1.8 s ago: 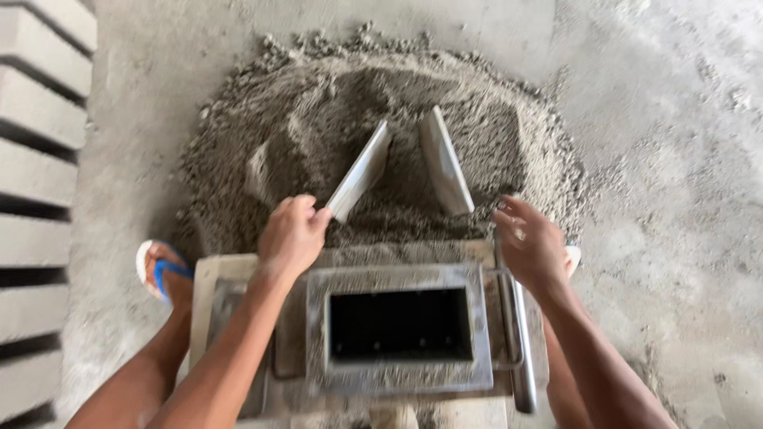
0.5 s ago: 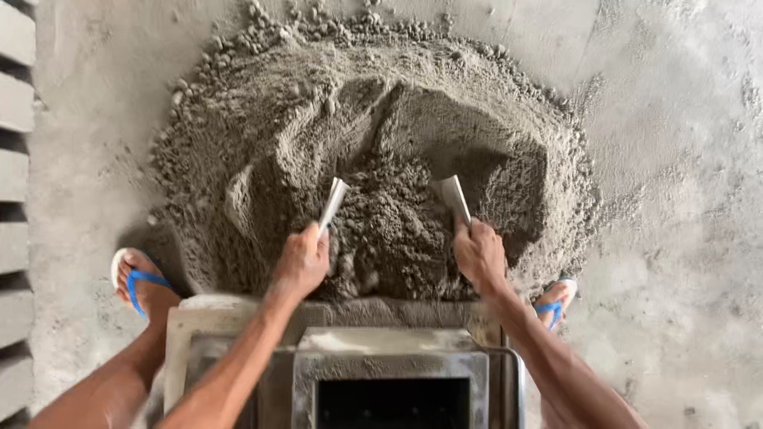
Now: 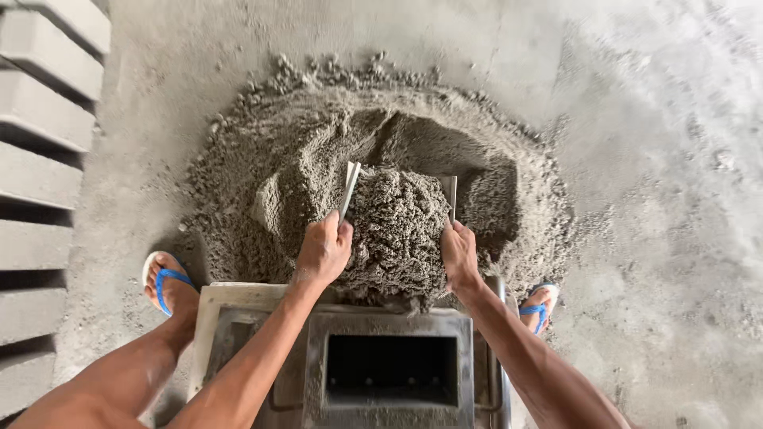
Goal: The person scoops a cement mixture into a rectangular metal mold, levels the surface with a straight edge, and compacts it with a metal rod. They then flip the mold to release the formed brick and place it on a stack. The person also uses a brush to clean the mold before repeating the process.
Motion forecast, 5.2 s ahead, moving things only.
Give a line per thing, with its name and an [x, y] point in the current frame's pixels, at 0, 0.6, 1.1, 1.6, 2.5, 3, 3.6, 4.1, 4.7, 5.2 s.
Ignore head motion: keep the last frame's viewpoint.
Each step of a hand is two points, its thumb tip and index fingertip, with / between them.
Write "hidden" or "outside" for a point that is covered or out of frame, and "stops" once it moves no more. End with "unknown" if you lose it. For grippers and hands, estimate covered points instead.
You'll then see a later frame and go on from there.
metal scraper plate: [347, 197] [361, 286] [403, 335] [366, 211] [347, 346] [409, 384] [346, 334] [401, 375] [272, 315] [390, 210]
metal scraper plate: [449, 203] [480, 282] outside [426, 283] [454, 343] [400, 415] [420, 351] outside [525, 343] [440, 214]
left hand: [343, 228]/[346, 232] [341, 317]/[345, 319] [366, 342]/[360, 352] [350, 250]/[345, 237] [349, 416]/[338, 375] [372, 392]/[400, 372] [341, 391]/[331, 357] [360, 392]/[394, 355] [264, 344]/[257, 333] [373, 234]/[356, 231]
right hand: [450, 232]/[440, 238] [482, 328]/[466, 346] outside [452, 293]/[454, 300] [480, 408]/[459, 373] outside/[427, 428] [447, 390]/[417, 372] outside [515, 360]/[509, 380] [452, 246]/[461, 236]

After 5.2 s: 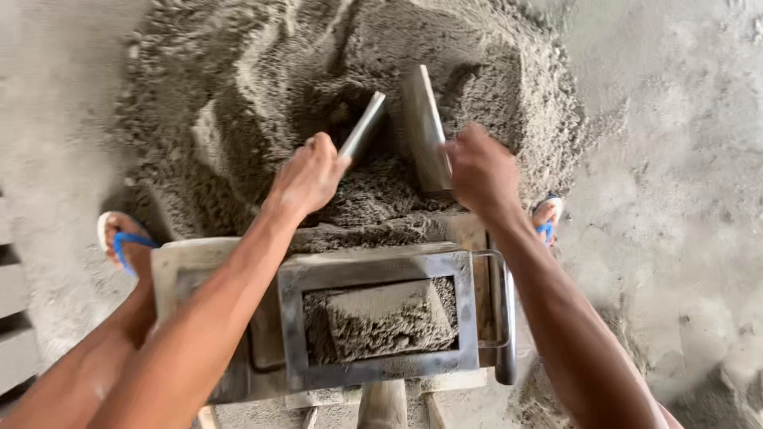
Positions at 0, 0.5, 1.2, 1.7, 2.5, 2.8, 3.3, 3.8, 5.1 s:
wooden press block: hidden hidden outside outside [409, 344] [406, 323] [407, 355] [386, 316] [387, 321]
metal rod: [505, 310] [505, 310] hidden hidden [506, 278] [512, 275] [566, 404] [478, 405] [440, 417]
left hand: [344, 164]/[323, 164] [252, 282]/[255, 268] [145, 404]/[114, 406] outside [470, 379]/[438, 327] [465, 354]/[442, 306] [444, 397]/[403, 303] [342, 371]/[332, 286] [356, 371]/[338, 288]
right hand: [443, 168]/[454, 154] [515, 298]/[514, 280] [71, 425]/[42, 423] outside [495, 268]/[513, 264] [503, 266]/[517, 265] [554, 416]/[541, 404] [435, 401]/[421, 407] [431, 422]/[425, 409]

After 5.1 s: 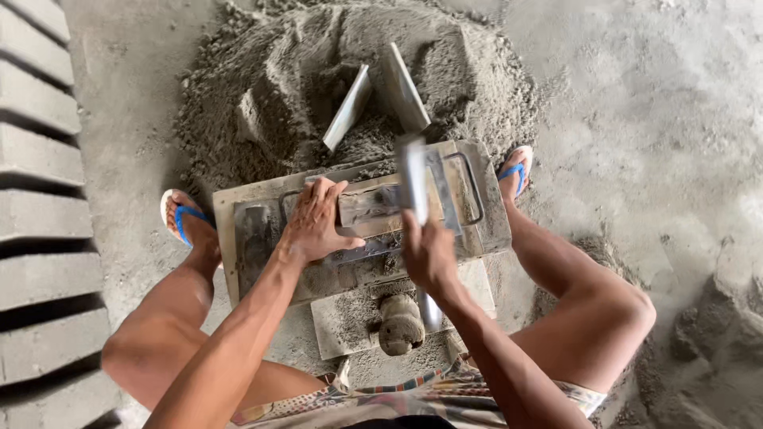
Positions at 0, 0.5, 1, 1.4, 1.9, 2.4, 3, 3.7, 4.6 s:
wooden press block: [381, 206] [379, 194] [377, 198] [385, 199] [383, 199] [139, 228] [227, 346] stops
metal rod: [420, 232] [420, 242] [412, 217] [480, 226] [458, 185] stops
left hand: [364, 248]/[344, 188] [361, 244]/[343, 186] [361, 246]/[342, 189] [409, 230]/[387, 187] [402, 220]/[388, 186] [158, 250]/[110, 229] [181, 295]/[157, 288] [362, 182]/[371, 150] [647, 316]/[629, 309]
right hand: [409, 217]/[409, 230] [406, 213]/[403, 240] [403, 209]/[399, 232] [469, 196]/[469, 229] [431, 198]/[419, 181] [147, 219]/[152, 222] [87, 285]/[66, 275] [375, 189]/[388, 161] [598, 331]/[600, 341]

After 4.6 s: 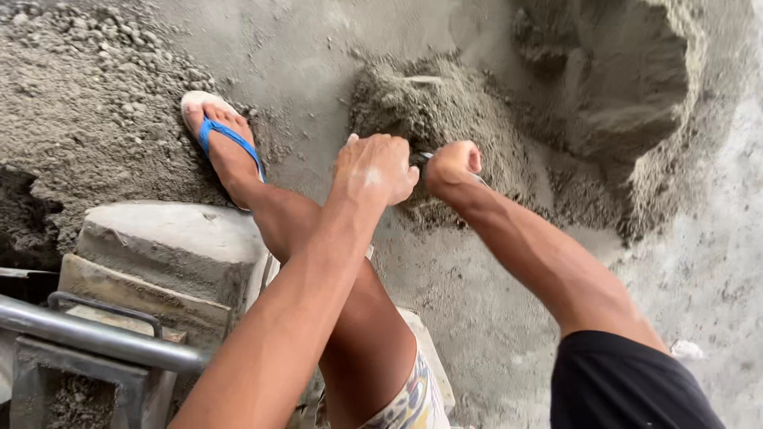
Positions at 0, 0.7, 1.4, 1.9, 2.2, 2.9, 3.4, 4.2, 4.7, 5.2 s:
wide flat metal sheet scoop: [427, 156] [466, 230] [411, 115] outside outside outside outside outside outside outside
left hand: [413, 180]/[399, 186] [491, 204]/[484, 199] [201, 217]/[195, 157] outside outside outside outside outside outside outside
right hand: [442, 181]/[455, 183] [451, 232]/[454, 235] [419, 154]/[443, 145] outside outside/[10, 419] outside/[15, 373] [11, 385]/[3, 354] outside [54, 418]/[35, 340] outside

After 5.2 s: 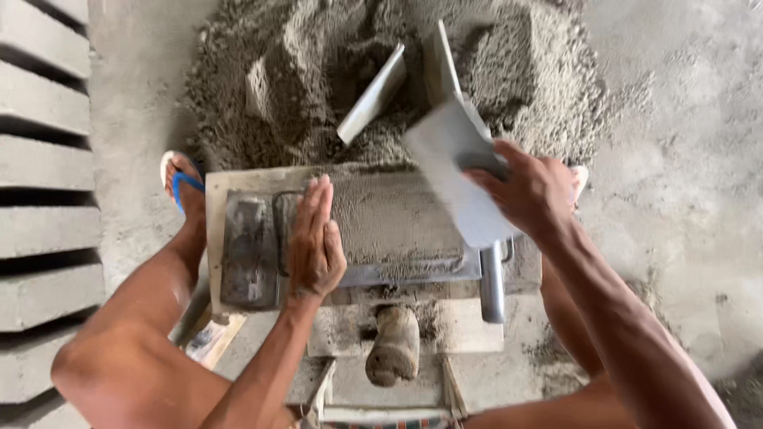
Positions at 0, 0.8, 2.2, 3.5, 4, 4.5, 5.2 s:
metal rod: [491, 274] [491, 274] [491, 274] [500, 233] [504, 234] [513, 280] [428, 327]
wide flat metal sheet scoop: [465, 173] [396, 230] [704, 394] [704, 394] [704, 394] [704, 394] hidden
dark metal lid plate with grip: [249, 250] [249, 250] [249, 250] [394, 229] [408, 228] [405, 222] [395, 237]
left hand: [330, 228]/[331, 192] [279, 228]/[294, 179] [515, 342]/[520, 280] [402, 263]/[386, 219] [437, 263]/[426, 224] [446, 260]/[431, 205] [378, 284]/[360, 207]
right hand: [471, 184]/[491, 164] [391, 243]/[434, 210] [511, 301]/[463, 247] [525, 252]/[515, 252] [527, 247]/[517, 246] [521, 279]/[524, 260] [406, 256]/[400, 279]

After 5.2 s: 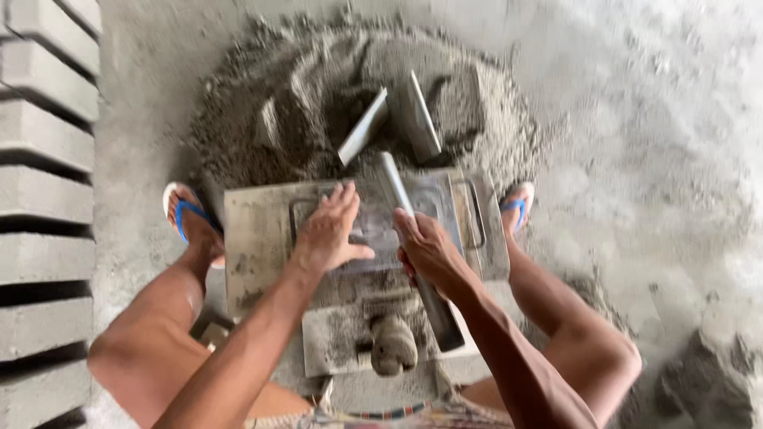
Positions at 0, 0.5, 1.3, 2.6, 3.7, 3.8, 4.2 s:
metal rod: [421, 253] [431, 194] [423, 233] [409, 236] [415, 261] [425, 270] [499, 218]
dark metal lid plate with grip: [384, 220] [387, 210] [389, 207] [387, 204] [393, 210] [391, 213] [389, 219]
left hand: [375, 249]/[358, 189] [379, 251]/[360, 194] [381, 247]/[361, 192] [379, 255]/[360, 196] [381, 252]/[359, 195] [384, 249]/[360, 194] [301, 190]/[300, 209]
right hand: [401, 207]/[395, 231] [412, 185]/[406, 208] [409, 219]/[406, 242] [401, 216]/[396, 246] [409, 243]/[407, 267] [415, 242]/[410, 270] [487, 206]/[499, 217]

